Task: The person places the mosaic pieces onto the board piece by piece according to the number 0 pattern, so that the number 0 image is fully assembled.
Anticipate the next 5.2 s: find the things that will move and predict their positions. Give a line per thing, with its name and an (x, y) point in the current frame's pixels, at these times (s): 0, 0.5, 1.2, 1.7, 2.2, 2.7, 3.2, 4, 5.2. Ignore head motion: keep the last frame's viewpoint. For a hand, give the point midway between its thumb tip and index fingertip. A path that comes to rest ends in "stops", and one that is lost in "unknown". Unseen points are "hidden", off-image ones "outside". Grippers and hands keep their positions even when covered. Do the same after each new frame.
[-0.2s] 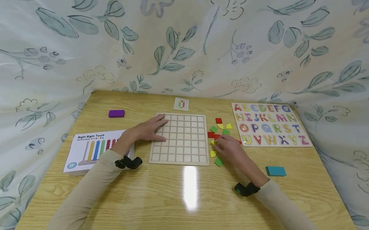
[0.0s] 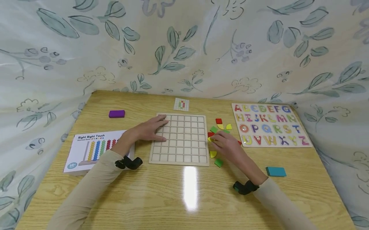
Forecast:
yellow quarter-circle tile: (210, 139) (196, 133) (173, 122) stops
yellow quarter-circle tile: (213, 154) (213, 154) (213, 154) (213, 154) (213, 154) (213, 154) (213, 154) (212, 151) (215, 144)
right hand: (211, 143) (197, 136) (174, 123) (174, 124) (175, 126) (198, 138) (215, 145) (212, 154) (213, 147)

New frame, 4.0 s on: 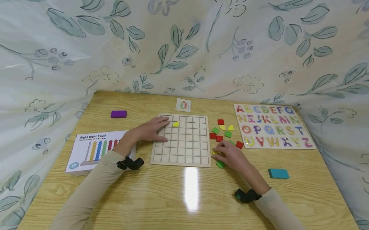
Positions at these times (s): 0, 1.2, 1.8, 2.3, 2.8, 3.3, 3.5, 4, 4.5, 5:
yellow quarter-circle tile: (214, 153) (217, 145) (193, 125) (189, 123) stops
right hand: (214, 155) (215, 148) (193, 127) (188, 125) (187, 126) (192, 128) (204, 135) (220, 141) stops

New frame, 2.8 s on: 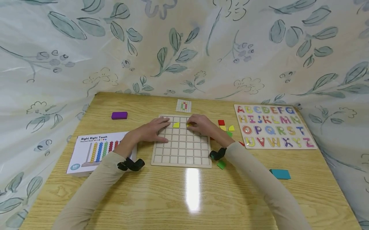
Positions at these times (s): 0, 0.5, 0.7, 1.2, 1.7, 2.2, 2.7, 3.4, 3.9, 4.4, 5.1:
red square tile: (220, 139) (220, 139) (220, 139) (220, 139) (220, 139) (220, 140) (218, 135) (203, 130) (191, 125) (184, 123) (183, 124)
right hand: (188, 127) (192, 129) (204, 136) (220, 142) (221, 141) (221, 142) (219, 138) (204, 132) (192, 127) (183, 125) (183, 126)

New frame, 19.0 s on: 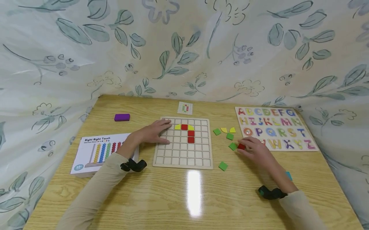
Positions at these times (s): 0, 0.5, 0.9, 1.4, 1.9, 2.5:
red square tile: (242, 146) (241, 147) (241, 146) (240, 148) (240, 147) (234, 141)

